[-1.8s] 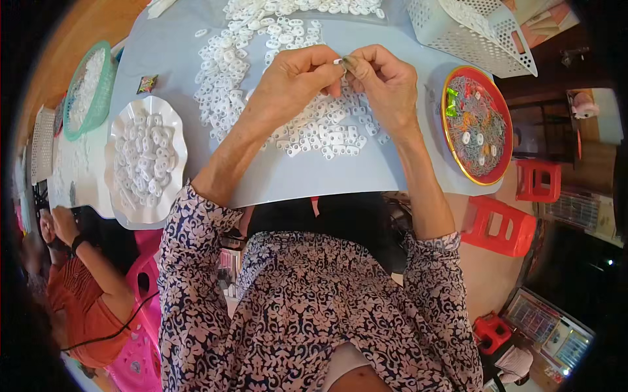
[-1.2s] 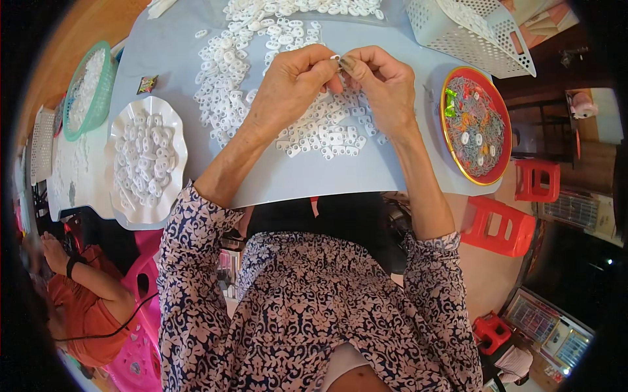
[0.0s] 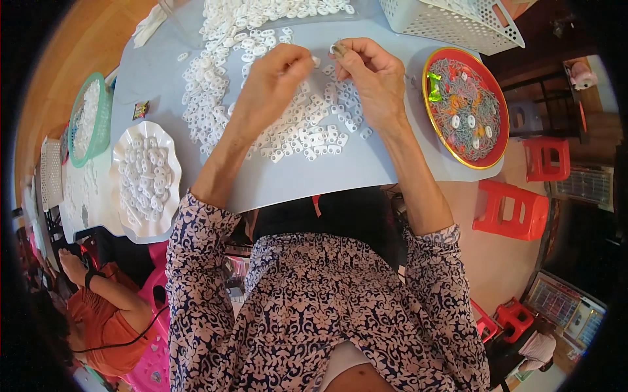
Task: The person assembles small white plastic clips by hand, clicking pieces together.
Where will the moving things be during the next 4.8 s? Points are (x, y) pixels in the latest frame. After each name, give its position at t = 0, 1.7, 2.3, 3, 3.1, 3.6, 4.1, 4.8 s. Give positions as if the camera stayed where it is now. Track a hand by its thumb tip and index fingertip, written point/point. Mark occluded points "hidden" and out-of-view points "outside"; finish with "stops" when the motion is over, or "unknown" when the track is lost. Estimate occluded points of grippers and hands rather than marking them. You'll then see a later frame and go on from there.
white plastic clip base: (333, 50) (339, 53) (331, 62) (328, 71) (328, 71) (336, 73) (333, 64) hidden
white oval plastic clip cover: (316, 61) (332, 54) (327, 54) (327, 65) (327, 66) (336, 70) (332, 62) hidden
left hand: (311, 70)/(311, 65) (318, 47)/(327, 67) (313, 53)/(315, 76) (313, 61)/(312, 80) (315, 62)/(313, 82) (322, 67)/(317, 86) (319, 63)/(315, 80) (284, 37)/(295, 46)
right hand: (338, 51)/(333, 51) (341, 65)/(339, 45) (331, 69)/(333, 45) (321, 78)/(327, 60) (322, 80)/(328, 62) (325, 79)/(334, 69) (333, 69)/(327, 58) outside

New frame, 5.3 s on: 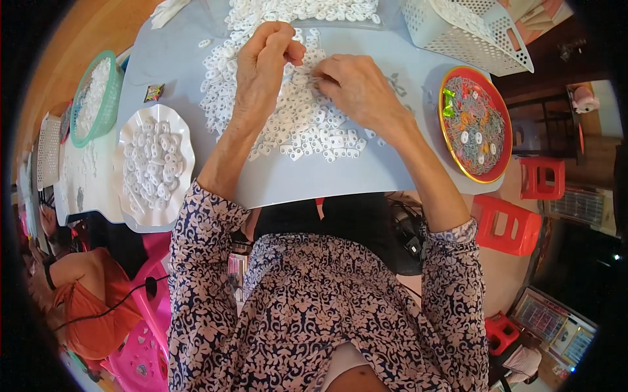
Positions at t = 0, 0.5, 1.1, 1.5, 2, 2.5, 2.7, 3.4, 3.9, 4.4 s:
white plastic clip base: hidden hidden hidden (322, 62) (322, 60) (307, 55) (312, 60) (320, 71) (332, 77) (332, 77)
small metal spring: hidden hidden hidden hidden hidden hidden hidden (368, 61) (336, 69) (334, 70)
left hand: (283, 31)/(296, 38) (284, 37)/(295, 46) (297, 48)/(303, 56) (301, 50)/(307, 57) (318, 66)/(322, 67) (302, 55)/(313, 59) (305, 60)/(314, 66) (314, 71)/(317, 79) (325, 79)/(328, 83) (327, 80)/(329, 81)
right hand: (324, 83)/(321, 74) (331, 77)/(327, 70) (326, 81)/(320, 70) (330, 64)/(327, 59) (331, 60)/(330, 60) (383, 53)/(383, 53) (383, 70)/(381, 69) (375, 63)/(373, 63) (342, 67)/(341, 53) (341, 69)/(341, 54)

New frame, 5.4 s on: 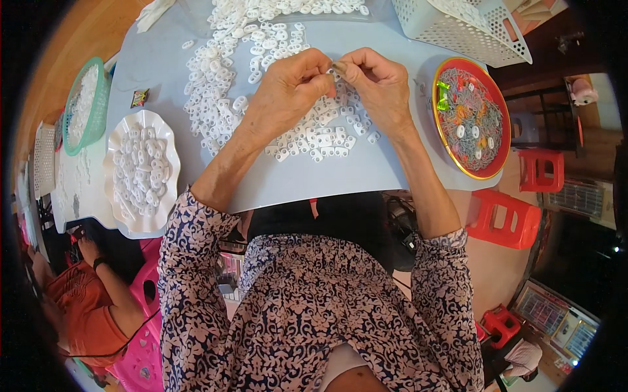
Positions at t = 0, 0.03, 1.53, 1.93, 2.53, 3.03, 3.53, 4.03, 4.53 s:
left hand: (326, 78)/(328, 82) (327, 77)/(328, 81) (288, 54)/(290, 51) (291, 85)/(303, 73) (302, 90)/(308, 81) (315, 60)/(320, 69) (307, 50)/(319, 69) stops
right hand: (338, 65)/(337, 69) (337, 65)/(337, 69) (341, 69)/(338, 65) (333, 72)/(331, 66) (333, 72)/(330, 65) (344, 60)/(335, 56) (335, 68)/(332, 56) (330, 72)/(336, 52) (331, 74)/(335, 51)

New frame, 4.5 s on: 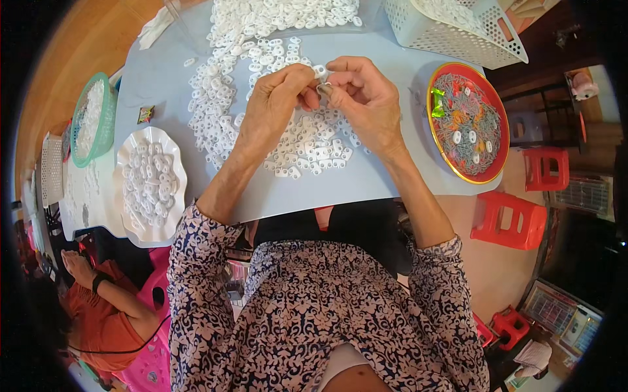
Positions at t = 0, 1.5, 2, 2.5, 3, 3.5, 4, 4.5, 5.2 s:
white plastic clip base: (321, 86) (322, 86) (325, 85) (324, 88) (327, 89) (335, 89) (330, 83) (335, 73) hidden
white oval plastic clip cover: (319, 72) (323, 77) (326, 77) (324, 80) (327, 83) (335, 86) (330, 80) (335, 71) hidden
left hand: (308, 71)/(317, 91) (309, 75)/(313, 97) (313, 75)/(314, 97) (313, 76)/(316, 94) (316, 80)/(318, 99) (321, 82)/(322, 103) (321, 81)/(323, 96) (324, 87)/(324, 92) (243, 45)/(265, 45)
right hand: (329, 92)/(331, 68) (328, 91)/(330, 68) (330, 89)/(329, 70) (317, 98)/(324, 74) (320, 98)/(328, 78) (328, 93)/(333, 81) (337, 78)/(328, 75) (347, 69)/(341, 65) (334, 45)/(332, 36)

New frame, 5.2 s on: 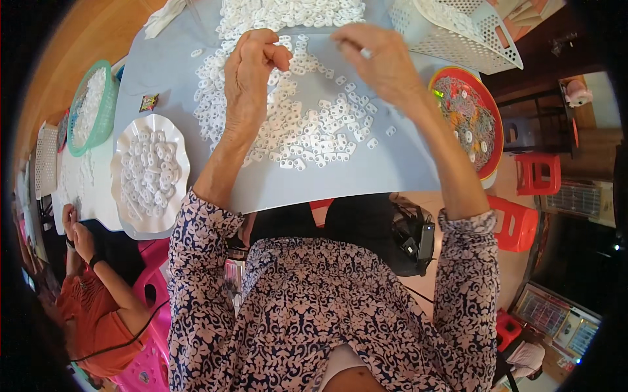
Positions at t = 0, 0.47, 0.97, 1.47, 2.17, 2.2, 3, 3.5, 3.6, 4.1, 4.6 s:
white plastic clip base: hidden hidden hidden hidden (333, 66) (333, 66) (323, 66) (317, 66) (319, 68) (321, 69) (334, 82)
left hand: (261, 39)/(280, 41) (270, 41)/(287, 45) (278, 44)/(294, 52) (296, 50)/(306, 57) (322, 72)/(327, 77) (322, 72)/(328, 77) (320, 70)/(325, 73) (313, 71)/(319, 72) (314, 73)/(320, 74) (318, 73)/(323, 78) (327, 80)/(331, 87)
right hand: (345, 46)/(343, 38) (320, 82)/(317, 76) (329, 88)/(326, 84) (333, 93)/(329, 87) (341, 63)/(336, 63) (341, 63)/(336, 64) (333, 69)/(330, 70) (384, 75)/(383, 73) (379, 78)/(379, 75) (381, 75)/(383, 74) (345, 78)/(339, 78)

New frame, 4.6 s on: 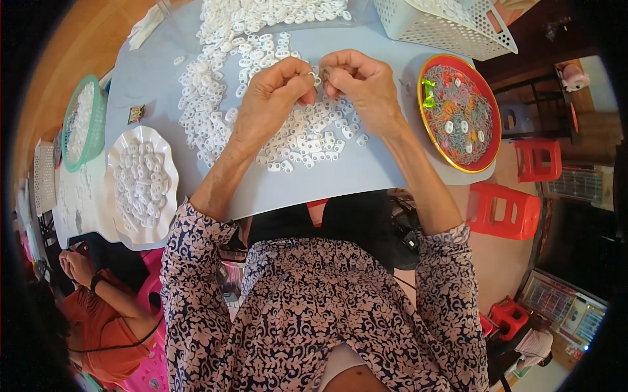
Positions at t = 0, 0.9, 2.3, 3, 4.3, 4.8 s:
white plastic clip base: (315, 78) (317, 79) (321, 77) (318, 71) (311, 87) (310, 91)
left hand: (307, 78)/(313, 84) (312, 82)/(317, 86) (317, 84)/(320, 85) (301, 70)/(309, 70) (292, 76)/(296, 84) (288, 76)/(291, 86)
right hand: (327, 74)/(321, 74) (324, 73)/(323, 63) (329, 70)/(325, 77) (327, 68)/(322, 72) (317, 89)/(312, 71) (313, 94)/(308, 72)

